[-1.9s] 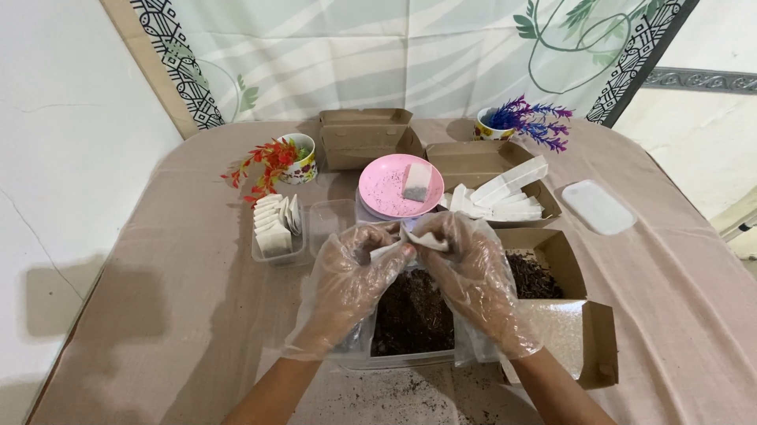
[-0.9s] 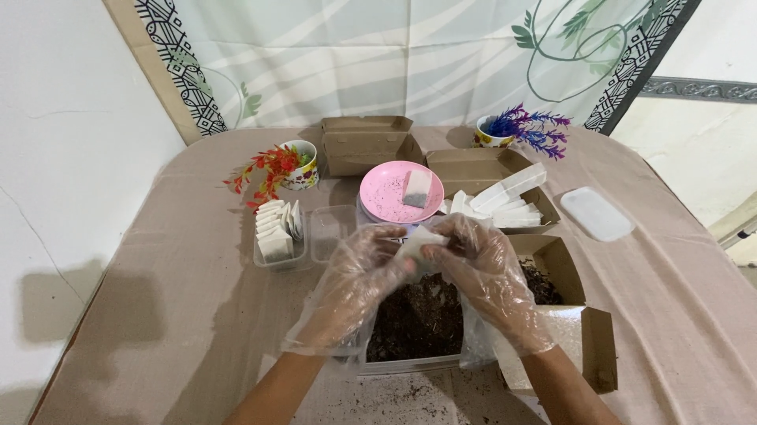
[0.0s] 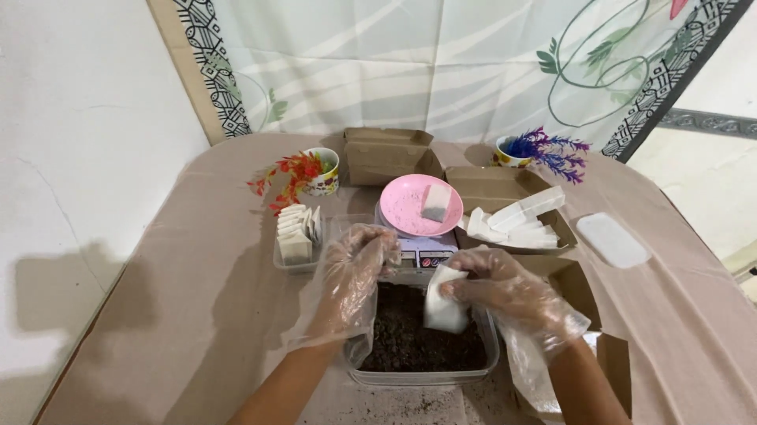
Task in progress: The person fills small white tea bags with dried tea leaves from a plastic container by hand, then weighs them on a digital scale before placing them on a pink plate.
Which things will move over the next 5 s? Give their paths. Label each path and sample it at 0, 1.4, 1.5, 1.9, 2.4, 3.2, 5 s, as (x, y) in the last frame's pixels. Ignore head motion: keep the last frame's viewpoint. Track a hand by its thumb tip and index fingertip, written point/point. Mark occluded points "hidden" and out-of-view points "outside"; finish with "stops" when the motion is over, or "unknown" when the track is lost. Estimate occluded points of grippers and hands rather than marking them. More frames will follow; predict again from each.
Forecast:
filled white tea bag: (446, 299) (414, 190) stops
long folded white tea bag: hidden hidden hidden (489, 220) (499, 218) (418, 258) (428, 280)
left hand: (393, 239)/(396, 241) (379, 236)/(386, 233) (381, 237)/(391, 241) (368, 221)/(395, 245) (410, 250)/(409, 253) (404, 252)/(402, 249) (409, 261)/(420, 259)
right hand: (448, 290)/(450, 283) (455, 275)/(435, 281) (460, 242)/(459, 254) (491, 234)/(500, 228) (509, 212)/(500, 218) (452, 299)/(458, 301) (442, 279)/(434, 274)

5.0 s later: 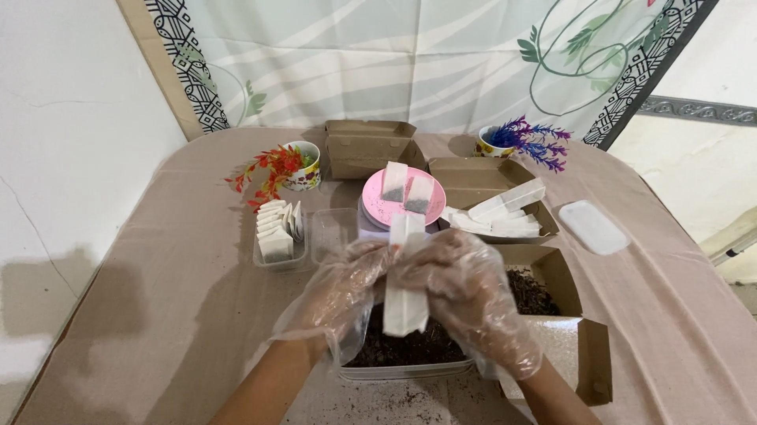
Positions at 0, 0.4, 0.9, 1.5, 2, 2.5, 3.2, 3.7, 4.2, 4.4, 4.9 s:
long folded white tea bag: (406, 274) (407, 243) (417, 249) (411, 254) (406, 263) (421, 265) (414, 252) (421, 251) stops
left hand: (386, 254)/(398, 252) (393, 250)/(397, 244) (404, 251)/(411, 244) (406, 257)/(414, 257) (409, 252)/(409, 255) (398, 271)/(409, 270) (421, 275)/(417, 262) (418, 267)/(420, 251) stops
right hand: (419, 272)/(411, 267) (412, 266)/(403, 256) (411, 263)/(413, 258) (412, 263)/(413, 257) (428, 254)/(435, 235) (437, 252)/(435, 250) (429, 254)/(428, 257) (433, 265)/(423, 256) (437, 264)/(422, 254) (432, 264)/(419, 252) (427, 266)/(416, 252)

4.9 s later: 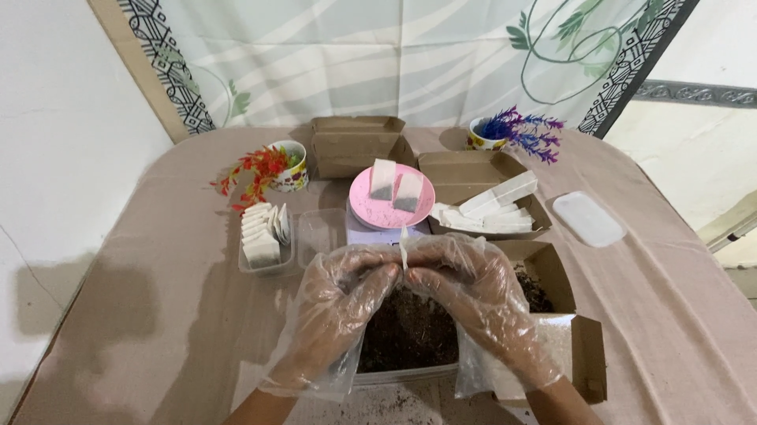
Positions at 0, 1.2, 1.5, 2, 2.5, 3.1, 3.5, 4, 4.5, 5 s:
long folded white tea bag: (405, 253) (403, 251) (402, 251) (402, 251) (401, 250) (399, 250) (401, 247) (393, 281) (385, 259) (400, 259)
left hand: (396, 270)/(404, 261) (400, 283)/(403, 263) (401, 280)/(402, 269) (396, 282)/(395, 264) (403, 280)/(403, 269) (399, 277)/(398, 272) (396, 276)/(398, 274) (405, 296)/(390, 221) (389, 272)/(380, 254) (397, 270)/(414, 259)
right hand: (408, 273)/(397, 258) (408, 275)/(401, 259) (407, 272)/(400, 262) (404, 277)/(397, 262) (433, 275)/(410, 263) (400, 279)/(391, 264) (407, 273)/(402, 261) (426, 282)/(434, 282) (417, 277)/(407, 254) (409, 271)/(407, 264)

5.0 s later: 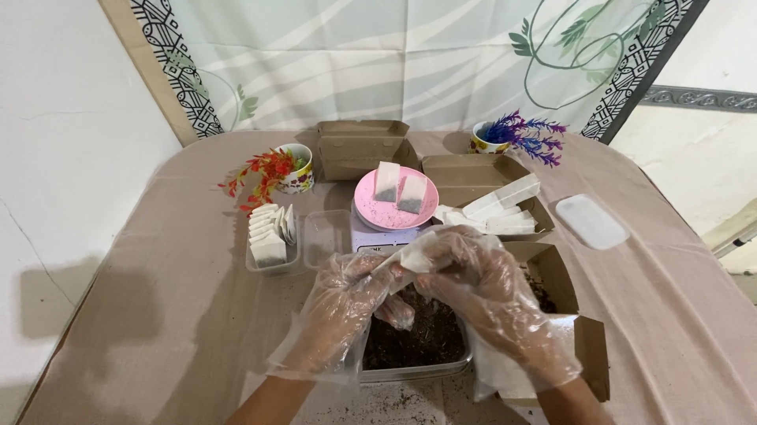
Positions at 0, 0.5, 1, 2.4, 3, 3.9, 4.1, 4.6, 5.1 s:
long folded white tea bag: (406, 259) (406, 266) (409, 260) (393, 240) (394, 244) (395, 254) (404, 263) (411, 272) (397, 251)
left hand: (402, 269)/(419, 259) (407, 267)/(422, 278) (400, 263)/(413, 263) (372, 250)/(377, 241) (369, 253)/(380, 240) (385, 256)/(385, 261) (390, 259)/(390, 266) (394, 273)/(399, 274) (368, 271)/(377, 259)
right hand: (415, 270)/(412, 263) (428, 260)/(421, 259) (416, 274)/(414, 260) (431, 306)/(414, 292) (415, 316)/(395, 302) (423, 302)/(411, 294) (433, 276)/(435, 274) (436, 275)/(426, 272) (438, 307)/(419, 305)

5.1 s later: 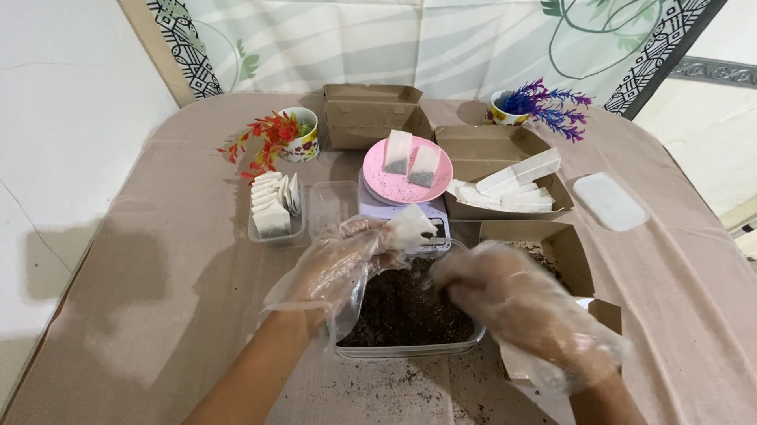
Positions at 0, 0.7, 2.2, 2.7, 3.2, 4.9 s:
long folded white tea bag: (409, 228) (408, 221) (424, 246) (429, 251) (411, 226) (425, 237)
left hand: (378, 247)/(387, 235) (375, 227)/(388, 223) (418, 245)/(422, 247) (411, 255)/(413, 249) (344, 241)/(349, 234) (397, 244)/(400, 239)
right hand: (453, 288)/(432, 285) (406, 285)/(408, 283) (452, 254)/(441, 242) (456, 250)/(449, 242) (438, 295)/(418, 287) (475, 233)/(483, 234)

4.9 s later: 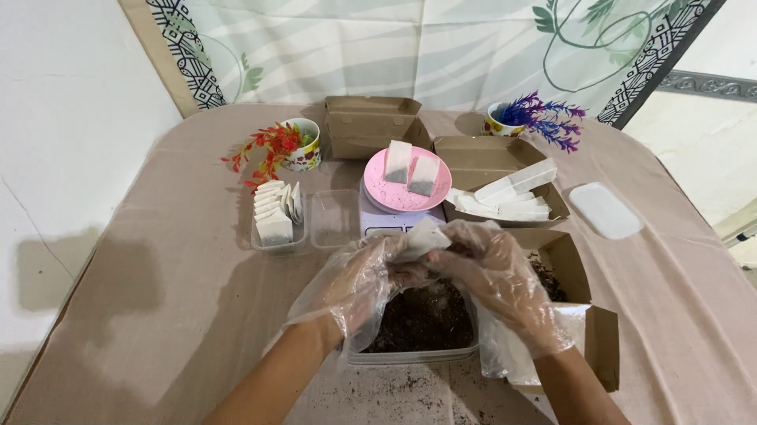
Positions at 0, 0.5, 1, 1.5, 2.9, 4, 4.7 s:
long folded white tea bag: (421, 241) (432, 230) (431, 235) (427, 248) (405, 238) (415, 231) (416, 230)
left hand: (394, 248)/(397, 242) (426, 266)/(426, 258) (431, 267)/(422, 266) (429, 234)/(417, 240) (399, 238)/(407, 229) (412, 242)/(397, 216) (426, 237)/(411, 229)
right hand: (470, 236)/(477, 237) (483, 243)/(499, 242) (495, 218)/(523, 209) (481, 229)/(526, 227) (417, 247)/(418, 235) (414, 240)/(417, 234) (418, 238)/(431, 229)

